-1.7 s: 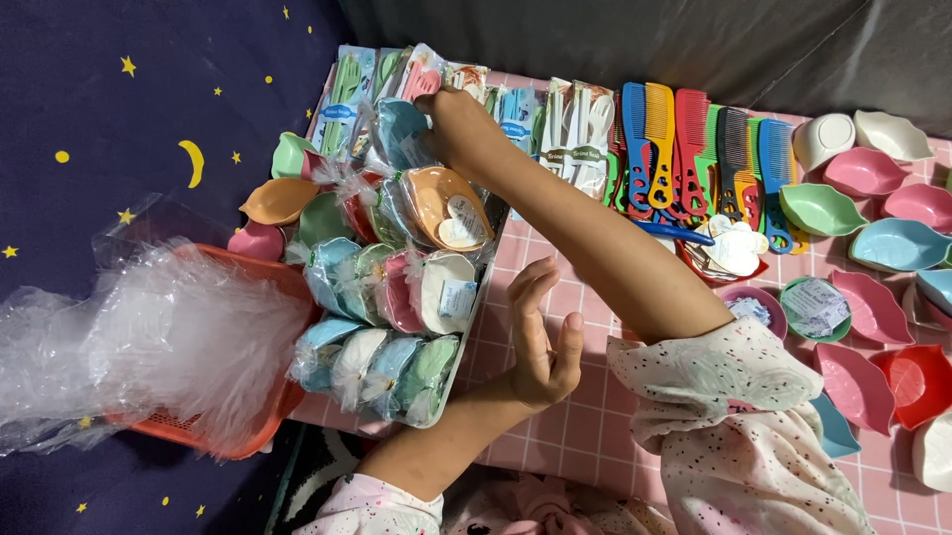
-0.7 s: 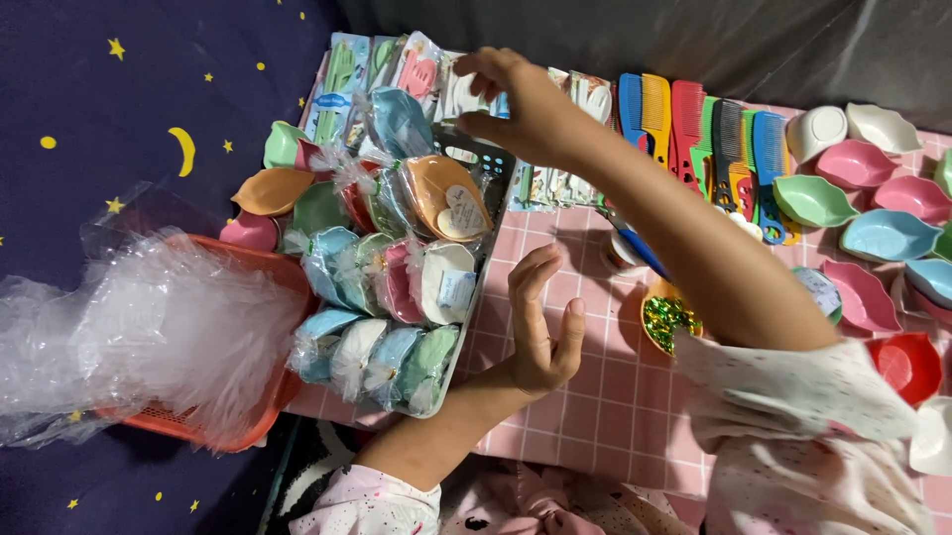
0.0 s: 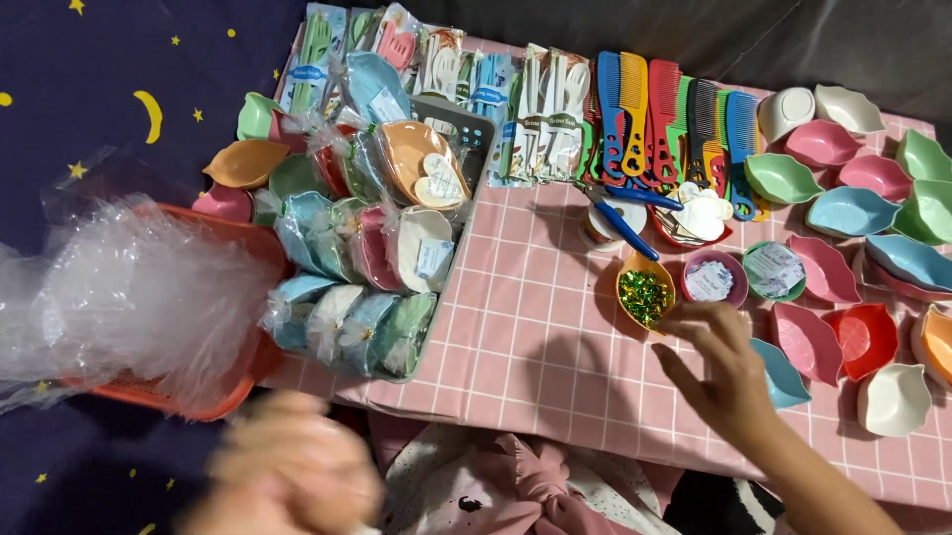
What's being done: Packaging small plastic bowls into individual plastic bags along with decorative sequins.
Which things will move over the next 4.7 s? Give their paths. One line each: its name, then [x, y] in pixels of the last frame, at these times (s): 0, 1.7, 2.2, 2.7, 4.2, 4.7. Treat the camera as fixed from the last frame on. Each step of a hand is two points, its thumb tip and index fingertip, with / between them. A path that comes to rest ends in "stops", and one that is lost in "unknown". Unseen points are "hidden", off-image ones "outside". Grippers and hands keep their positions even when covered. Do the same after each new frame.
clear plastic bag: hidden [550, 447] [632, 374] [621, 369] [586, 339] [587, 340]
blue leaf-shaped bowl: [912, 263] [912, 263] [912, 263] [912, 263] [915, 266] [950, 229]
left hand: [293, 472]/[292, 459] [551, 453]/[558, 430] [633, 349]/[611, 337] [628, 338]/[608, 328] [591, 294]/[598, 296] [589, 294]/[597, 295]
right hand: [656, 348]/[659, 329] [637, 346]/[631, 339] [663, 345]/[644, 320] [634, 344]/[631, 339] outside/[950, 279] outside

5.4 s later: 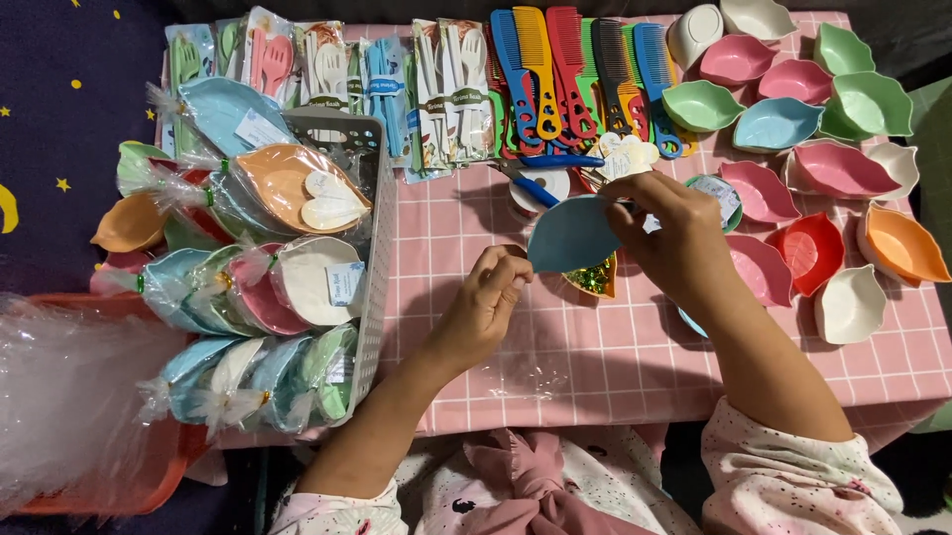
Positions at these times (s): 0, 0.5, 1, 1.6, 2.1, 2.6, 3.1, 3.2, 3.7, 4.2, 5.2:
clear plastic bag: [528, 339] [528, 334] [539, 326] [547, 309] [548, 299] [551, 294] [548, 293] [547, 291] [544, 282] stops
blue leaf-shaped bowl: [574, 235] [536, 315] [560, 307] [558, 285] [555, 294] [556, 296] [552, 297] [551, 293] [545, 285] stops
left hand: [518, 280]/[529, 285] [521, 280]/[530, 284] [545, 310]/[547, 252] [540, 285]/[551, 280] [533, 281]/[546, 273] [509, 276]/[522, 276] [528, 282]/[541, 280] [530, 280]/[536, 285] [525, 272]/[537, 270] [520, 271]/[539, 264] [522, 269]/[542, 273]
right hand: [611, 203]/[603, 197] [548, 277]/[549, 268] [581, 263]/[574, 258] [574, 254]/[565, 239] [574, 243]/[559, 239] [571, 244]/[554, 239] [561, 243]/[548, 237] [559, 239]/[548, 234] [555, 230]/[543, 224] stops

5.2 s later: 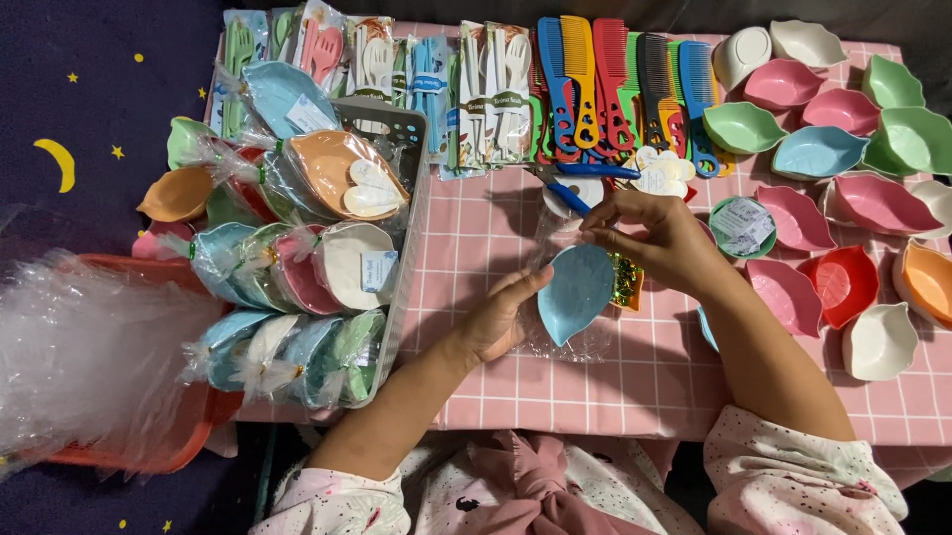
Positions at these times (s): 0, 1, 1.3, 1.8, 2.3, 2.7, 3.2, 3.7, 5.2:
clear plastic bag: [571, 288] [556, 272] [557, 272] [556, 272] [571, 282] [578, 304] [578, 303] [573, 287] [584, 312]
blue leaf-shaped bowl: [576, 293] [560, 279] [561, 279] [560, 279] [574, 291] [584, 314] [581, 314] [572, 290] [587, 324]
small thank-you label card: hidden hidden hidden hidden [717, 176] [617, 234] [598, 280] [568, 288] [570, 328]
left hand: [551, 272]/[569, 278] [540, 264]/[552, 256] [542, 267]/[551, 258] [542, 267]/[553, 256] [539, 263]/[570, 258] [571, 297]/[580, 279] [575, 295]/[582, 289] [554, 273]/[571, 241] [575, 297]/[598, 295]
right hand: [588, 237]/[578, 229] [749, 202]/[752, 194] [746, 218]/[764, 210] [749, 224]/[749, 218] [737, 190]/[729, 168] [642, 226]/[620, 215] [625, 261]/[607, 263] [610, 259]/[599, 218] [603, 272]/[585, 269]

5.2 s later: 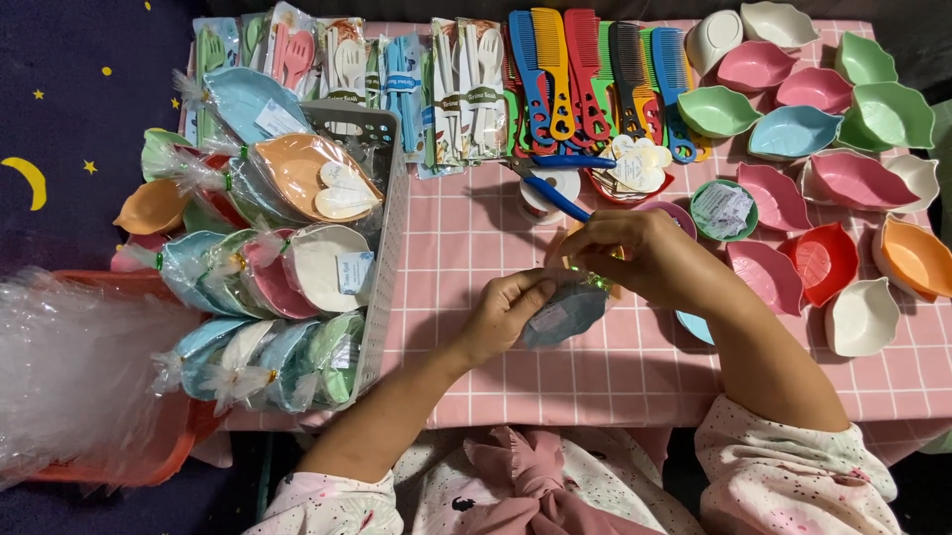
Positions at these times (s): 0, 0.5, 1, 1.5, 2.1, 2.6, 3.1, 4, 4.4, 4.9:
clear plastic bag: [562, 302] [559, 313] [564, 295] [590, 283] [575, 285] [565, 323] [566, 305] [554, 299] stops
blue leaf-shaped bowl: [565, 314] [562, 326] [567, 307] [595, 293] [576, 297] [567, 336] [568, 318] [555, 307] stops
small thank-you label card: [549, 318] [547, 332] [551, 318] [575, 301] [560, 305] [550, 351] [550, 330] stops
left hand: [554, 288]/[577, 284] [545, 280]/[562, 277] [548, 276]/[553, 261] [554, 277]/[556, 279] [555, 281]/[558, 273] [544, 296]/[538, 292] [562, 279]/[572, 253] [561, 272]/[568, 271] [568, 283]/[570, 286] [562, 287]/[563, 283]
right hand: [578, 260]/[560, 259] [579, 261]/[573, 258] [584, 257]/[576, 252] [619, 241]/[602, 232] [592, 268]/[579, 239] [584, 269]/[571, 276] [581, 267]/[578, 279] [578, 274]/[570, 262] [580, 278]/[560, 266] [575, 285]/[560, 281]

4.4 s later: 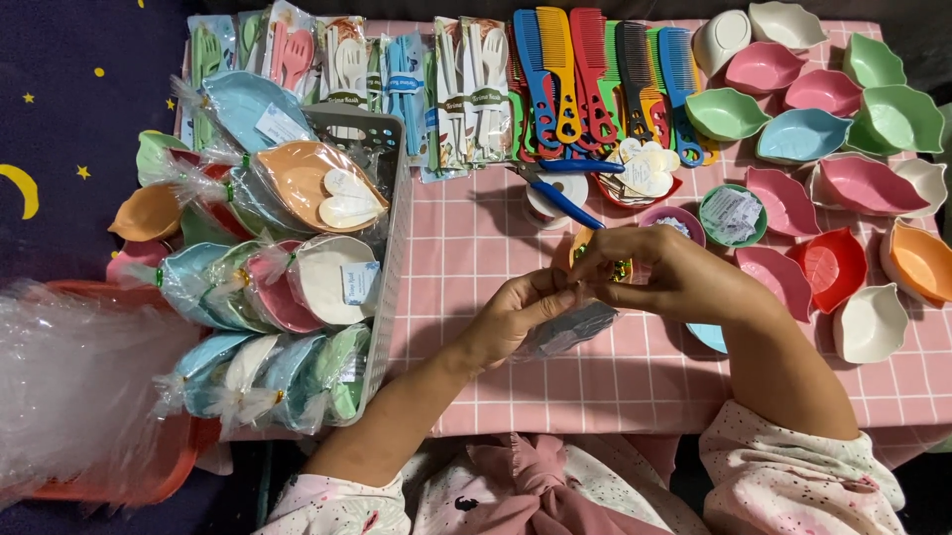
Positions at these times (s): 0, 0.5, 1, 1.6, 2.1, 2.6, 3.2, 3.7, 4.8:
clear plastic bag: [570, 317] [569, 317] [570, 309] [538, 279] [539, 285] [538, 272] [545, 277] [546, 278] [534, 284]
blue leaf-shaped bowl: [573, 325] [570, 326] [573, 318] [540, 286] [541, 294] [541, 281] [548, 285] [549, 287] [534, 293]
small thank-you label card: [559, 340] [557, 340] hidden hidden [531, 308] [534, 287] [542, 289] [541, 293] [528, 300]
left hand: [579, 296]/[581, 300] [572, 299]/[573, 295] [573, 293]/[562, 280] [525, 258]/[525, 256] [516, 255]/[518, 242] [520, 253]/[516, 236] [526, 261]/[521, 249] [527, 260]/[527, 249] [521, 253]/[519, 249]
right hand: [592, 293]/[571, 280] [587, 300]/[572, 296] [571, 283]/[570, 277] [547, 272]/[542, 266] [530, 255]/[520, 247] [527, 244]/[519, 235] [529, 256]/[522, 238] [538, 251]/[532, 233] [535, 259]/[531, 255]

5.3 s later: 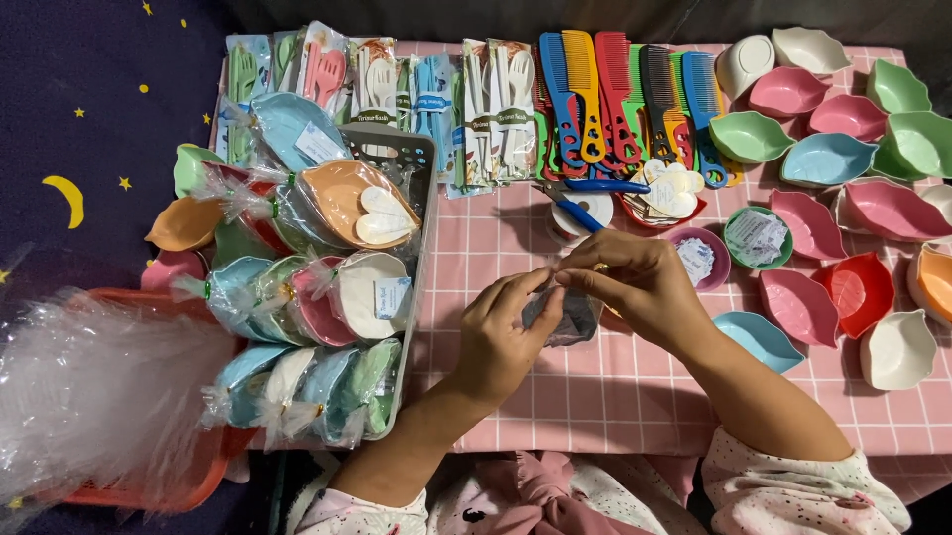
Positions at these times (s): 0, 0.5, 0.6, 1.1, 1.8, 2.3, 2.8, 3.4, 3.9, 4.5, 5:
clear plastic bag: [568, 309] [568, 318] [566, 317] [557, 311] [567, 319] [565, 315] [558, 310] [556, 331] [560, 329] [577, 345] [570, 361]
blue leaf-shaped bowl: [570, 317] [570, 327] [568, 326] [557, 320] [568, 328] [565, 322] [558, 318] [555, 339] [559, 338] [578, 351] [570, 369]
small thank-you label card: [564, 327] [564, 338] [563, 335] [553, 329] [567, 340] [562, 334] [553, 330] [551, 355] [555, 352] [587, 367] [565, 391]
left hand: [556, 288]/[552, 272] [555, 290]/[550, 282] [553, 287]/[551, 281] [544, 278]/[543, 276] [557, 287]/[546, 281] [549, 284]/[546, 285] [539, 285]/[539, 293] [549, 286]/[548, 282] [550, 289]/[555, 282] [570, 305]/[587, 285] [586, 319]/[614, 312]
right hand: [559, 276]/[550, 274] [559, 281]/[543, 276] [561, 283]/[546, 267] [563, 286]/[554, 288] [557, 283]/[549, 278] [567, 286]/[561, 276] [558, 290]/[552, 288] [563, 287]/[554, 282] [552, 294]/[543, 278] [581, 301]/[573, 295] [603, 304]/[587, 301]

